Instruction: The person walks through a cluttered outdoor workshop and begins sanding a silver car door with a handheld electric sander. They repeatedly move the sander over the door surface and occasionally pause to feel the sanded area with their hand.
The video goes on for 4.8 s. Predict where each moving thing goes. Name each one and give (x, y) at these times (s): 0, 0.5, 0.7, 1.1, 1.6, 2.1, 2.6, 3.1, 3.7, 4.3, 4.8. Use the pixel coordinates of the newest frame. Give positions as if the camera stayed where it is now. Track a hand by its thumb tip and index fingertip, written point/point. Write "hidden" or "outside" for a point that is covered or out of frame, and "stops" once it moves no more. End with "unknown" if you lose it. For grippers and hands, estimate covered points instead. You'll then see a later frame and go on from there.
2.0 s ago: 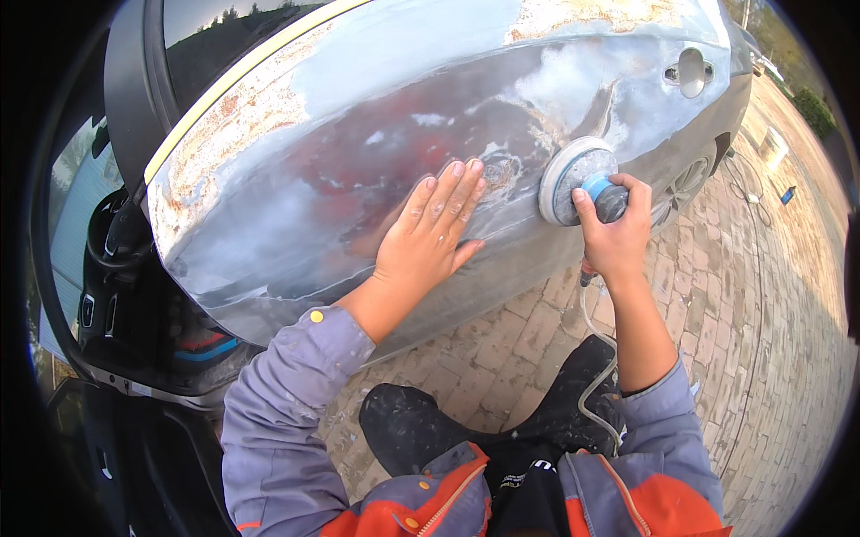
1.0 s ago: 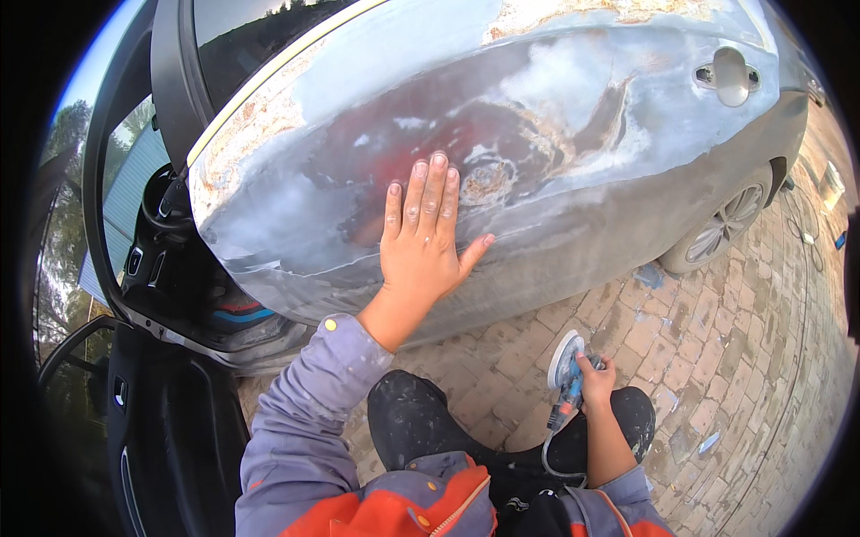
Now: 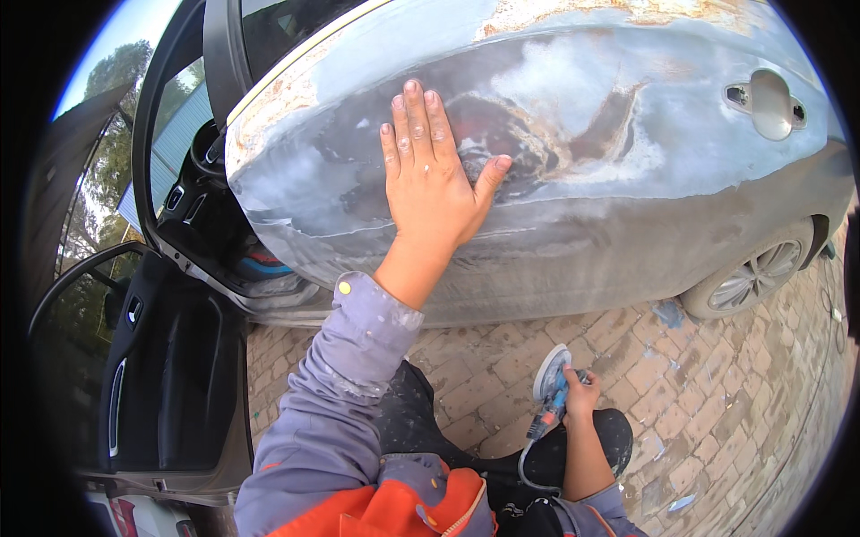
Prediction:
blue and black orbital sander: (556, 380) (547, 377) (555, 376) (563, 382) (564, 271) (459, 191) (465, 182) (459, 208) (474, 149) (464, 179) (481, 216)
left hand: (508, 164)/(429, 96) (516, 225)/(451, 157) (513, 208)/(449, 138) (521, 228)/(465, 156) (531, 364)/(541, 314) (428, 234)/(516, 234) (433, 221)/(525, 229) (435, 261)/(520, 258) unknown
right hand: (568, 366)/(580, 371) (556, 364)/(570, 366) (563, 363)/(577, 366) (567, 378)/(583, 372) (561, 301)/(596, 262) (446, 224)/(448, 185) (451, 226)/(452, 179) (440, 244)/(440, 202) (470, 205)/(479, 150) (458, 206)/(466, 158) (468, 261)/(472, 219)

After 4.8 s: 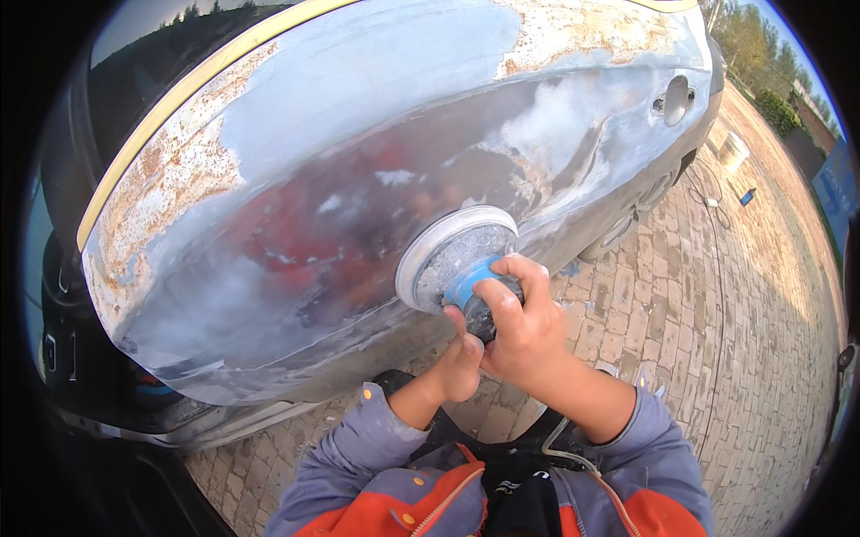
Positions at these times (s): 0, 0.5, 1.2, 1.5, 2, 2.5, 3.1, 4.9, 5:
blue and black orbital sander: (465, 273) (447, 217) (413, 248) (419, 283) (469, 243) (508, 186) (445, 249) (535, 373) (535, 373)
left hand: (466, 331)/(522, 290) (439, 288)/(513, 248) (418, 317)/(490, 265) (433, 327)/(497, 276) (471, 290)/(530, 246) (515, 236)/(556, 223) (444, 317)/(508, 268) (462, 256)/(420, 185) (461, 244)/(415, 171)
right hand: (460, 320)/(477, 284) (449, 277)/(467, 228) (417, 307)/(414, 261) (420, 335)/(413, 296) (469, 284)/(480, 232) (506, 236)/(538, 189) (442, 300)/(449, 255) (541, 362)/(556, 358) (541, 362)/(556, 358)

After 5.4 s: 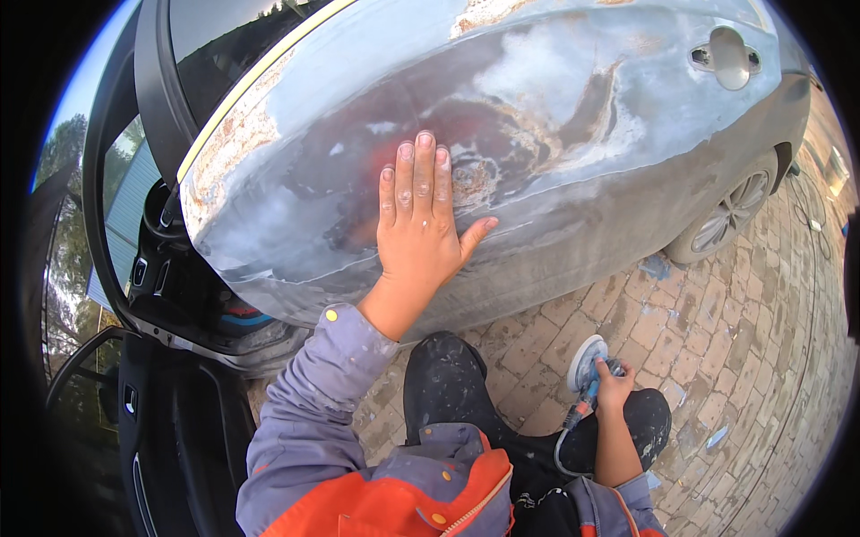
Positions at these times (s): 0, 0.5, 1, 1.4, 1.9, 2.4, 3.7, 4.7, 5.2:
blue and black orbital sander: (591, 372) (592, 371) (591, 371) (593, 372) (590, 371) (590, 372) (521, 246) (432, 173) (422, 181)
left hand: (491, 221)/(437, 151) (471, 190)/(399, 118) (482, 249)/(427, 181) (486, 209)/(414, 138) (488, 214)/(426, 142) (493, 192)/(425, 117) (525, 330)/(553, 311) (418, 234)/(514, 203) (402, 236)/(497, 194)
right hand: (598, 360)/(617, 361) (599, 361)/(618, 362) (598, 360)/(616, 361) (600, 361)/(618, 362) (598, 360)/(617, 361) (598, 361)/(616, 362) (519, 271)/(543, 243) (448, 225)/(440, 169) (432, 230)/(414, 172)

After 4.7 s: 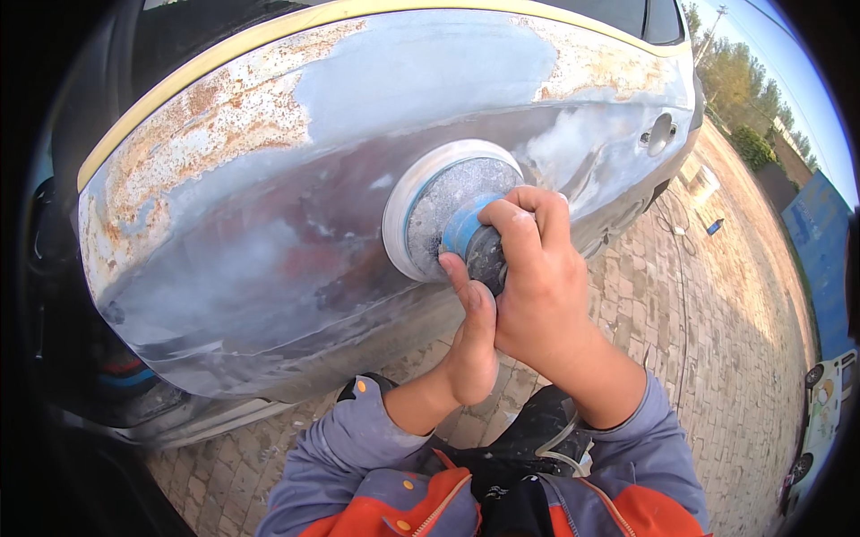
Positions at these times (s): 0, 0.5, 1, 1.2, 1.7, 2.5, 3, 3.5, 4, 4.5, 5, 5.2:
blue and black orbital sander: (462, 223) (457, 231) (409, 250) (411, 229) (486, 192) (497, 215) (469, 224) (504, 221) (527, 214) (547, 195) (520, 193) (484, 236)
left hand: (471, 290)/(529, 256) (449, 293)/(514, 247) (422, 323)/(462, 265) (418, 310)/(475, 258) (487, 265)/(536, 239) (505, 268)/(545, 242) (457, 294)/(524, 254) (514, 273)/(562, 245) (539, 244)/(578, 233) (551, 225)/(588, 225) (525, 232)/(565, 224) (486, 299)/(528, 271)
right hand: (470, 276)/(489, 224) (459, 282)/(470, 225) (420, 308)/(411, 251) (430, 295)/(428, 239) (484, 246)/(514, 195) (494, 257)/(520, 212) (480, 275)/(489, 223) (508, 261)/(525, 210) (529, 247)/(548, 196) (539, 228)/(570, 187) (518, 235)/(544, 184) (483, 274)/(505, 237)

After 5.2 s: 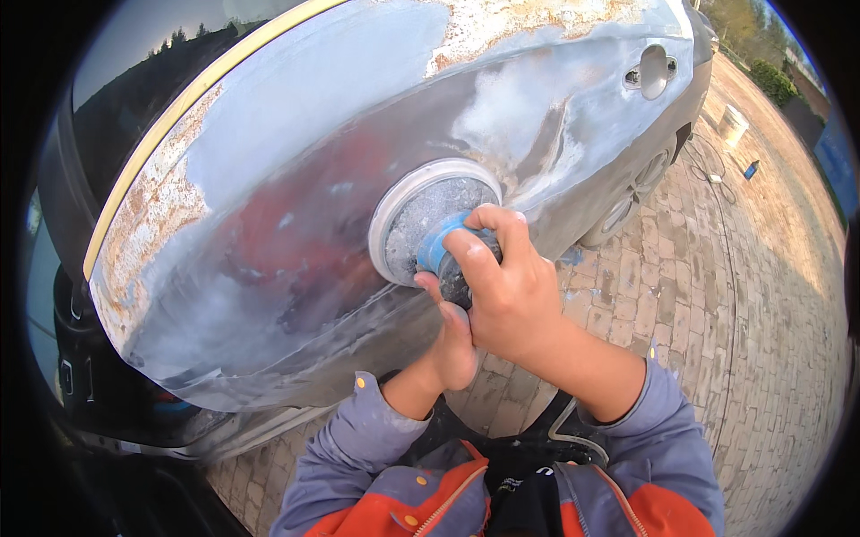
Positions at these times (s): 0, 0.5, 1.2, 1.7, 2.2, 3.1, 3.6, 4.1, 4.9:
blue and black orbital sander: (439, 235) (454, 272) (426, 223) (367, 296) (368, 261) (418, 242) (387, 325) (472, 220) (453, 235)
left hand: (449, 303)/(508, 261) (455, 332)/(499, 291) (427, 297)/(481, 240) (381, 348)/(417, 293) (383, 356)/(414, 298) (449, 317)/(521, 274) (413, 368)/(444, 312) (475, 290)/(514, 248) (445, 300)/(505, 257)
right hand: (445, 276)/(451, 235) (443, 306)/(466, 278) (423, 271)/(436, 223) (375, 352)/(356, 325) (378, 331)/(353, 294) (420, 297)/(424, 249) (387, 370)/(377, 349) (455, 265)/(487, 228) (460, 295)/(462, 243)

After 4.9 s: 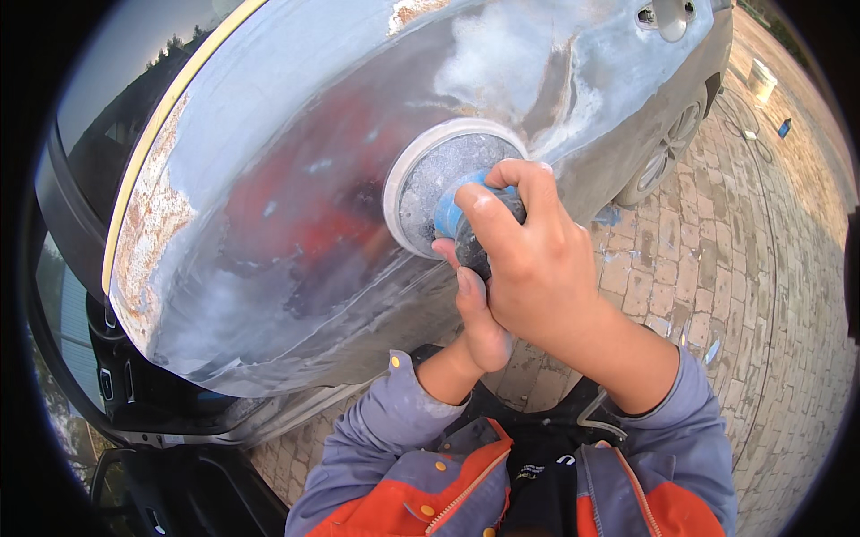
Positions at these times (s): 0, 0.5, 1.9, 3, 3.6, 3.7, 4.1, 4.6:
blue and black orbital sander: (460, 201) (475, 194) (430, 277) (553, 164) (507, 209) (547, 185) (565, 180) (441, 259)
left hand: (456, 273)/(524, 221) (466, 261)/(537, 212) (441, 334)/(480, 274) (473, 330)/(471, 292) (367, 292)/(351, 270) (353, 280)/(312, 251) (366, 253)/(315, 218) (510, 394)/(502, 366)
right hand: (472, 267)/(465, 210) (486, 252)/(483, 193) (433, 333)/(419, 306) (536, 182)/(577, 158) (491, 233)/(524, 209) (532, 201)/(568, 182) (552, 190)/(590, 174) (429, 295)/(441, 276)

